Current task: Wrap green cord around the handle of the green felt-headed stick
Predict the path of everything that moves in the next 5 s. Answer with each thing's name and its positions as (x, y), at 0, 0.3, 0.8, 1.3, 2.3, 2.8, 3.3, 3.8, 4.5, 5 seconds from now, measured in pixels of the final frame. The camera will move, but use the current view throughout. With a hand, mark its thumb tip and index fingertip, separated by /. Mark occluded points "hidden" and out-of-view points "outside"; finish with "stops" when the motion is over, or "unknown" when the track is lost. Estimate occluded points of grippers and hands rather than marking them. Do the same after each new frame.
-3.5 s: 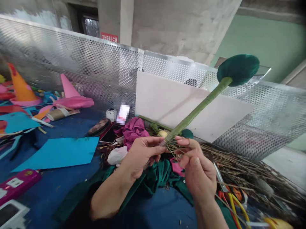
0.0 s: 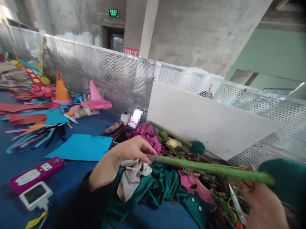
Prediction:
green felt-headed stick: (203, 167) (211, 124) (210, 130) (214, 136) (228, 175) (235, 182) (200, 161) (192, 180) (215, 123) (212, 137)
thin green cord: (206, 175) (201, 160) (179, 159) (187, 165) (189, 159) (188, 155) (235, 169) (213, 169) (182, 161) (190, 165)
left hand: (149, 164)/(159, 159) (168, 157)/(173, 148) (176, 160)/(177, 150) (181, 163)/(179, 156) (178, 173)/(182, 175) (182, 172)/(186, 174) (157, 155)/(164, 153) (139, 160)/(149, 163) (183, 159)/(180, 151) (183, 166)/(182, 155)
right hand: (244, 162)/(242, 167) (228, 162)/(229, 168) (180, 164)/(177, 173) (198, 168)/(193, 188) (193, 156)/(187, 165) (194, 158)/(192, 170) (283, 178)/(280, 181) (256, 175)/(256, 176) (182, 166)/(178, 170) (198, 164)/(193, 183)

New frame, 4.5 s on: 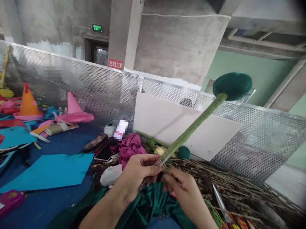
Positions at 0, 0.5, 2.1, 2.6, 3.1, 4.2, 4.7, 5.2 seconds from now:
green felt-headed stick: (190, 130) (191, 142) (214, 174) (173, 173) (172, 184) (190, 142) (194, 148) (204, 172)
thin green cord: (166, 170) (173, 173) (187, 180) (192, 167) (187, 170) (166, 172) (168, 174) (169, 164)
left hand: (166, 169)/(164, 160) (168, 176)/(167, 164) (164, 178)/(171, 178) (133, 169)/(144, 166) (126, 175)/(136, 175) (166, 172)/(166, 163) (164, 173)/(167, 165) (164, 180)/(168, 181)
right hand: (166, 176)/(164, 180) (180, 172)/(177, 192) (186, 160)/(185, 174) (238, 167)/(236, 169) (226, 169)/(226, 172) (177, 173)/(170, 190) (175, 173)/(172, 192) (175, 163)/(173, 174)

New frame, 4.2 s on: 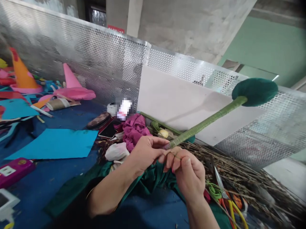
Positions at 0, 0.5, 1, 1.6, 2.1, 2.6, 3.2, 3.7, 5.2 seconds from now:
green felt-headed stick: (203, 125) (206, 131) (212, 156) (222, 158) (190, 149) (211, 162) (202, 112) (204, 124) (219, 168)
thin green cord: (174, 155) (176, 156) (176, 146) (183, 146) (236, 155) (203, 154) (174, 161) (175, 155) (179, 152)
left hand: (172, 153)/(171, 145) (169, 154)/(172, 147) (168, 161)/(172, 161) (174, 158)/(177, 157) (148, 147)/(153, 142) (147, 159)/(156, 153) (167, 150)/(166, 140) (172, 154)/(170, 142) (172, 164)/(178, 166)
right hand: (187, 156)/(177, 173) (184, 156)/(179, 174) (183, 146)/(180, 156) (190, 143)/(189, 157) (268, 157)/(267, 159) (234, 148)/(234, 148) (181, 153)/(176, 163) (184, 153)/(182, 170) (181, 143)/(181, 153)

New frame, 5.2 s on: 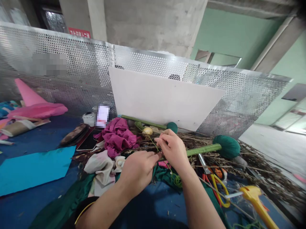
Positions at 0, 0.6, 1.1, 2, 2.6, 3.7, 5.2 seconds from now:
green felt-headed stick: (192, 152) (162, 138) (182, 148) (172, 117) (141, 99) (112, 149) hidden
thin green cord: (157, 148) (202, 134) (186, 144) (150, 148) (146, 144) (177, 153) (155, 156)
left hand: (152, 160)/(159, 161) (118, 147)/(125, 140) (128, 162)/(138, 153) (149, 151)/(147, 139) (141, 139)/(140, 134) (145, 144)/(141, 140) (149, 168)/(151, 164)
right hand: (157, 139)/(159, 148) (221, 132)/(222, 134) (207, 131)/(211, 128) (159, 140)/(159, 157) (157, 143)/(149, 155) (155, 150)/(148, 165) unknown

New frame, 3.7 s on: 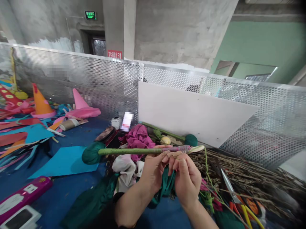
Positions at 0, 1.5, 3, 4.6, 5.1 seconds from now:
green felt-headed stick: (141, 151) hidden (119, 159) (142, 180) (144, 182)
thin green cord: (207, 167) (178, 165) (236, 170) (204, 192) (198, 188)
left hand: (171, 152)/(166, 147) (172, 177)/(174, 172) (165, 156)/(172, 148) (187, 177)/(188, 171) (188, 181)/(191, 176)

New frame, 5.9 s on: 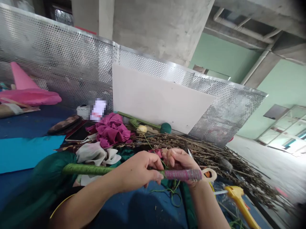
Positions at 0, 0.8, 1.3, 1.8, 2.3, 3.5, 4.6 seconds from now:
green felt-headed stick: (110, 171) (114, 171) (106, 167) (105, 166) (106, 168) (100, 167) (101, 171)
thin green cord: (165, 167) (175, 177) (166, 154) (159, 155) (158, 156) (158, 156) (234, 165)
left hand: (161, 177)/(161, 177) (163, 169)/(169, 165) (153, 154)/(160, 146) (154, 154)/(159, 150) (153, 155)/(160, 148) (157, 152)/(156, 153) (159, 167)/(154, 178)
right hand: (173, 152)/(173, 166) (174, 157)/(174, 164) (161, 162)/(161, 169) (160, 164)/(161, 175) (159, 163)/(157, 172) (158, 157)/(160, 169) (286, 144)/(252, 156)

